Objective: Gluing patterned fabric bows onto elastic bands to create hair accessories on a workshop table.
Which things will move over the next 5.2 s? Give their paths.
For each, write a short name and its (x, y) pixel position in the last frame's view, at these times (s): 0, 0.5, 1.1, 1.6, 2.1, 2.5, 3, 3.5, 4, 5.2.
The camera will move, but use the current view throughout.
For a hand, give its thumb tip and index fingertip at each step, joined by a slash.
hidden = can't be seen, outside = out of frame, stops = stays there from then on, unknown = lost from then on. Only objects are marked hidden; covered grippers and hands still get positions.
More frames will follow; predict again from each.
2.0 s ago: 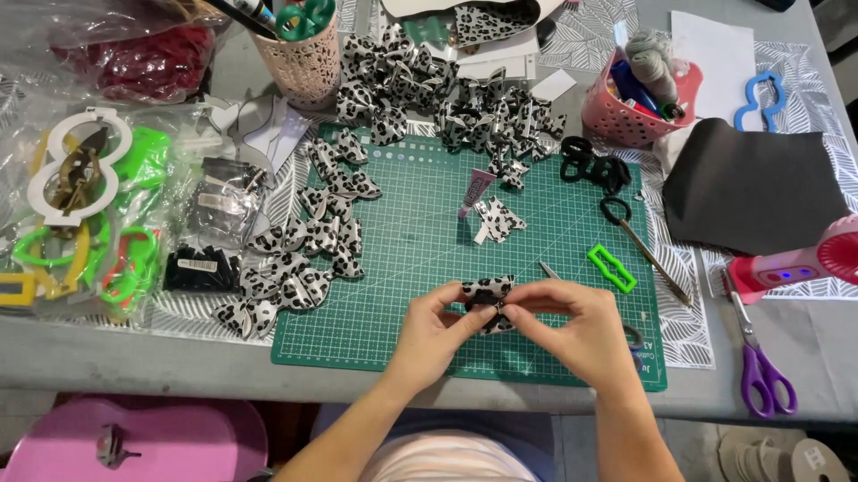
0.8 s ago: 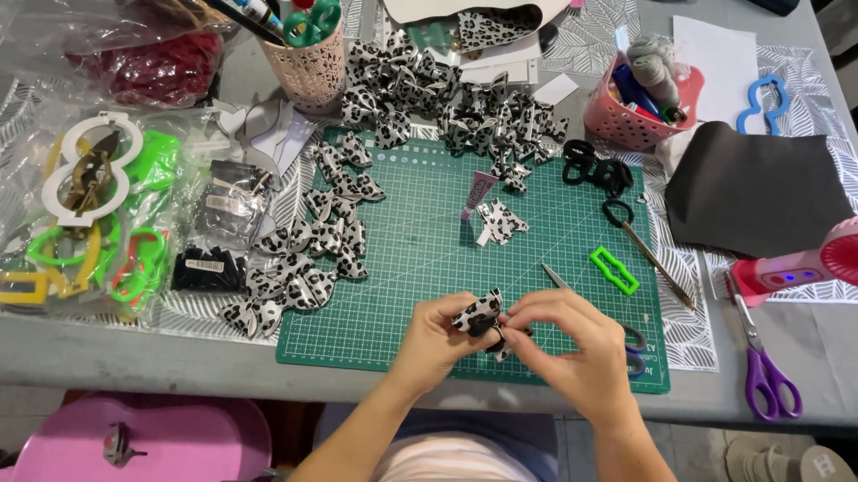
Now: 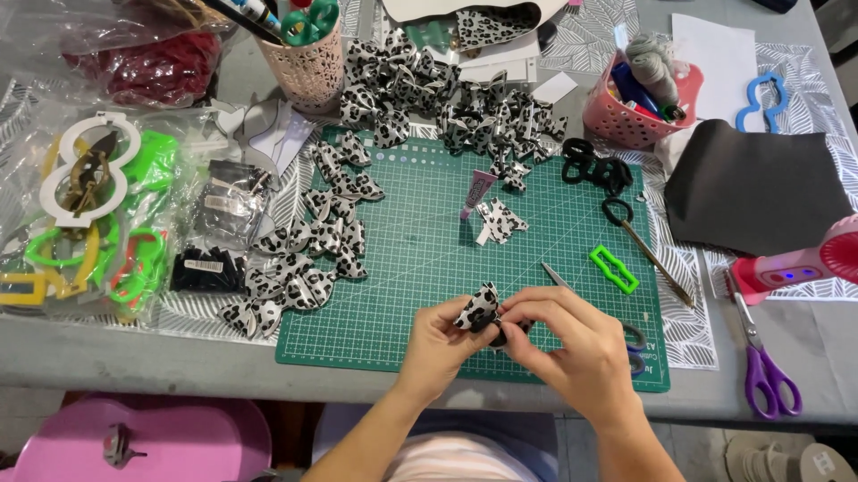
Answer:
leopard-print bow with black elastic band: (488, 316) (451, 330) (446, 319) (459, 339) (455, 333) (454, 332) (455, 333) (455, 333) (455, 333) (405, 260)
pink glue tube: (477, 190) (474, 193) (508, 185) (565, 290) (543, 285) (532, 286) (531, 288) (538, 290) (534, 290) (481, 191)
left hand: (498, 329)/(502, 315) (459, 338)/(456, 320) (453, 327)/(451, 309) (443, 326)/(459, 322) (460, 320)/(462, 317) (461, 322)/(462, 319) (462, 323)/(465, 319) (464, 325)/(464, 321) (461, 322)/(464, 319) (407, 274)/(410, 264)
right hand: (506, 322)/(508, 318) (484, 213)/(488, 180) (493, 199)/(503, 176) (603, 271)/(591, 263) (596, 254)/(572, 255) (581, 255)/(560, 259) (577, 255)/(557, 260) (589, 255)/(568, 257) (581, 258)/(561, 262) (497, 180)/(496, 174)

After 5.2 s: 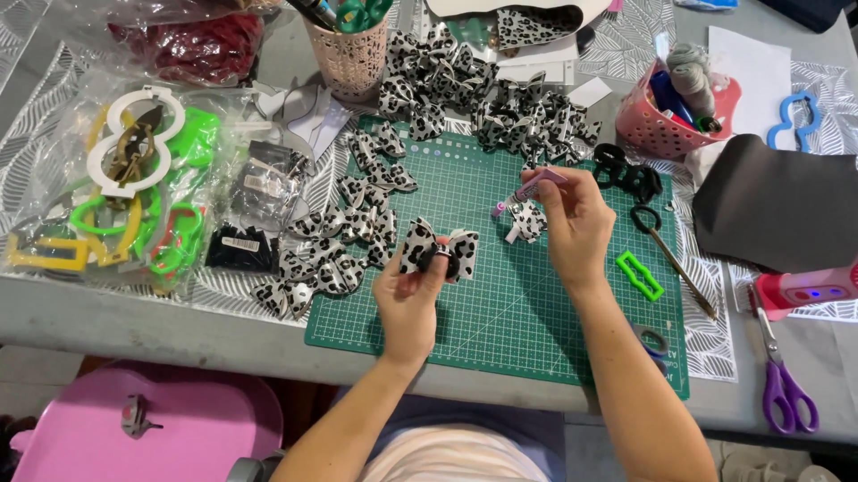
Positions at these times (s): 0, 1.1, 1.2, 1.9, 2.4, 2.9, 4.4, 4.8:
leopard-print bow with black elastic band: (440, 252) (484, 268) (487, 269) (499, 276) (493, 279) (460, 235) (449, 143) (462, 146)
pink glue tube: (531, 187) (524, 212) (532, 235) (532, 235) (532, 235) (535, 245) (502, 165) (485, 170)
small purple glue cap: (499, 209) (499, 211) (496, 211) (496, 211) (496, 211) (488, 218) (495, 186) (494, 185)
left hand: (442, 266)/(444, 257) (492, 276)/(495, 262) (494, 278)/(498, 262) (509, 284)/(512, 267) (501, 287)/(501, 272) (463, 232)/(477, 237) (451, 142)/(457, 146) (461, 140)/(473, 146)
right hand: (541, 179)/(539, 173) (517, 224)/(549, 160) (541, 231)/(588, 172) (505, 287)/(528, 273) (531, 289)/(555, 261) (536, 257)/(544, 238) (502, 175)/(504, 144) (491, 181)/(488, 156)

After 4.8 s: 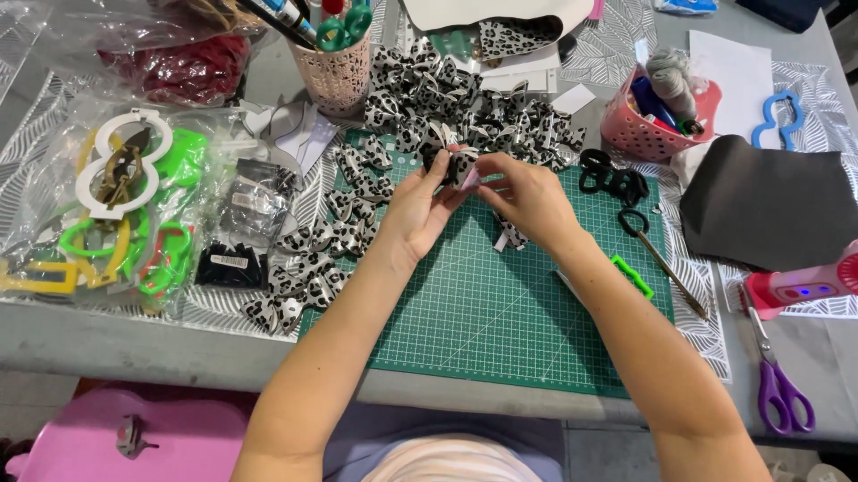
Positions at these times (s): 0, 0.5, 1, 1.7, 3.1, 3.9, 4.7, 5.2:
leopard-print bow with black elastic band: (446, 155) (462, 147) (432, 138) (459, 226) (468, 232) (471, 237) stops
pink glue tube: (471, 178) (491, 167) stops
left hand: (445, 150)/(458, 155) (459, 143)/(470, 150) (428, 140)/(442, 136) (464, 225)/(467, 228) (472, 234)/(477, 230) (475, 239)/(487, 240) stops
right hand: (478, 189)/(474, 164) (482, 185)/(489, 165) (482, 191)/(488, 162) (494, 209)/(501, 208) (523, 243)/(522, 227) (536, 313)/(536, 301) (496, 338)/(497, 336) (494, 338)/(495, 337)

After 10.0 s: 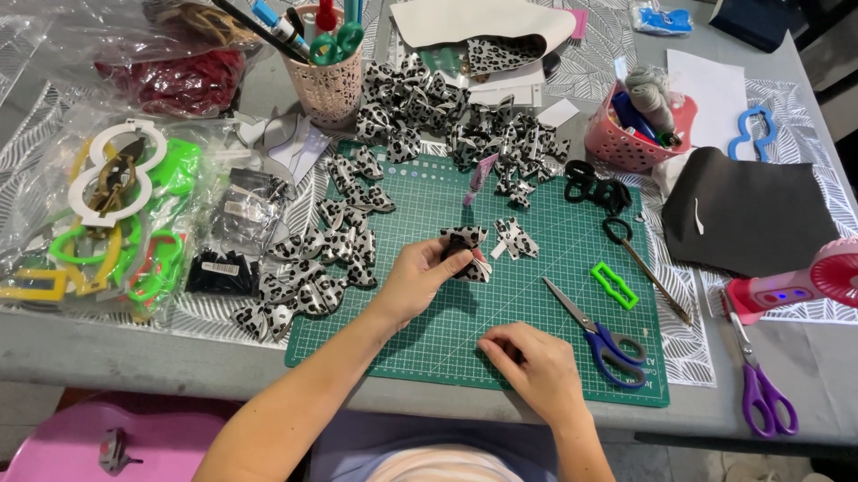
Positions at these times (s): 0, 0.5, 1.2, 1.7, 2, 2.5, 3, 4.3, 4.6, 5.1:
leopard-print bow with black elastic band: (465, 252) (466, 253) (467, 254) (468, 256) (482, 272) (500, 289) (502, 299) (502, 287) (504, 289) (496, 297)
left hand: (471, 254)/(480, 254) (471, 256)/(481, 255) (472, 257)/(481, 256) (474, 260)/(482, 255) (490, 274)/(500, 278) (509, 293)/(515, 286) (512, 303)/(519, 296) (489, 292)/(490, 271) (493, 290)/(497, 270) (502, 300)/(500, 276)
right hand: (484, 344)/(483, 342) (483, 345)/(485, 343) (483, 345)/(484, 343) (482, 345)/(483, 342) (506, 322)/(512, 292) (528, 311)/(516, 283) (531, 320)/(520, 290) (510, 315)/(535, 276) (523, 308)/(545, 265) (517, 310)/(536, 275)

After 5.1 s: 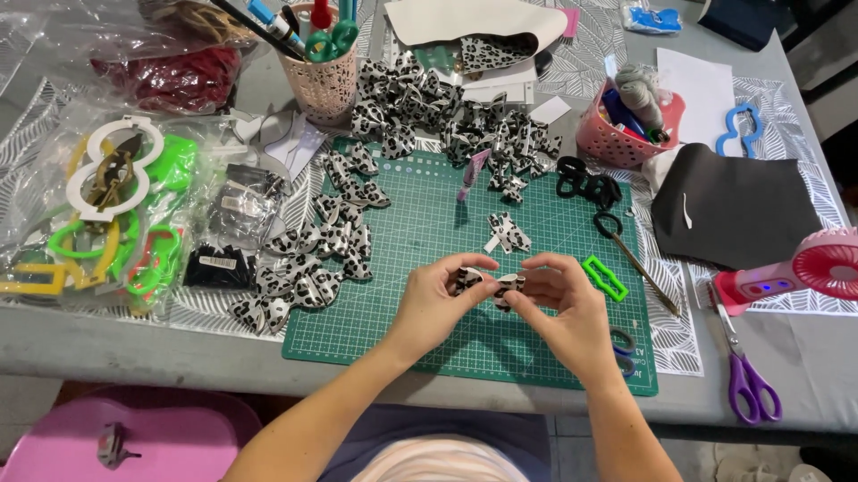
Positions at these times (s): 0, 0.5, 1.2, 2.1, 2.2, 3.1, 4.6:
leopard-print bow with black elastic band: (488, 287) (556, 168) hidden hidden hidden hidden hidden
pink glue tube: (473, 170) (473, 170) (473, 170) (473, 170) (473, 170) (570, 217) (523, 290)
leopard-print bow: (350, 163) (350, 163) (350, 161) (485, 306) stops
left hand: (494, 289)/(493, 266) (490, 324)/(478, 268) (355, 173)/(351, 166) (456, 302)/(437, 241) (459, 271)/(431, 215) (468, 206)/(463, 173) (529, 385)/(498, 301)
right hand: (509, 299)/(528, 265) (567, 177)/(596, 155) (562, 152)/(573, 132) (494, 328)/(492, 299) (500, 323)/(501, 281) (584, 210)/(595, 197) (534, 286)/(538, 282)

